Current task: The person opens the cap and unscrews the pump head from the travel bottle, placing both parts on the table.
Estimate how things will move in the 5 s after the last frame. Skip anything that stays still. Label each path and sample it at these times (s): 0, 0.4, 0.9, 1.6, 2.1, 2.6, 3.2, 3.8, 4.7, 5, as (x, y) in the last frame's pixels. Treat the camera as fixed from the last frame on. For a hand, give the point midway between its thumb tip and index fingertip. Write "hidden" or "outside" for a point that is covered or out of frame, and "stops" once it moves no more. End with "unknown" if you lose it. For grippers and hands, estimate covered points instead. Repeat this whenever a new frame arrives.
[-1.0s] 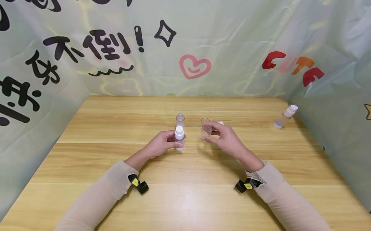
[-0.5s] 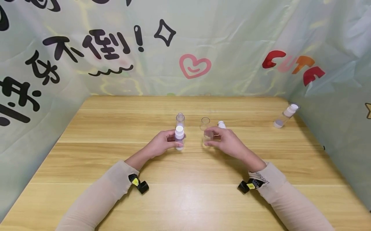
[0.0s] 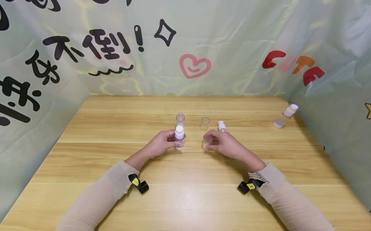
right hand: (207, 144) (208, 144) (206, 137) (192, 129) (181, 129) (179, 129) (177, 131) (178, 133) stops

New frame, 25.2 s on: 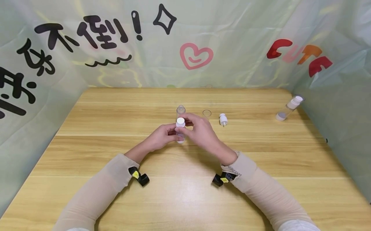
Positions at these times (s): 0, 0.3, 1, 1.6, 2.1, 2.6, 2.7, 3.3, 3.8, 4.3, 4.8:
white pump head: (180, 123) (181, 123) (182, 121) (186, 117) (192, 115) (199, 115) (201, 115) (211, 117) (221, 119) (228, 123) (230, 128)
right hand: (180, 124) (181, 124) (182, 121) (186, 118) (191, 116) (198, 115) (201, 115) (211, 115) (222, 118) (228, 121) (230, 126)

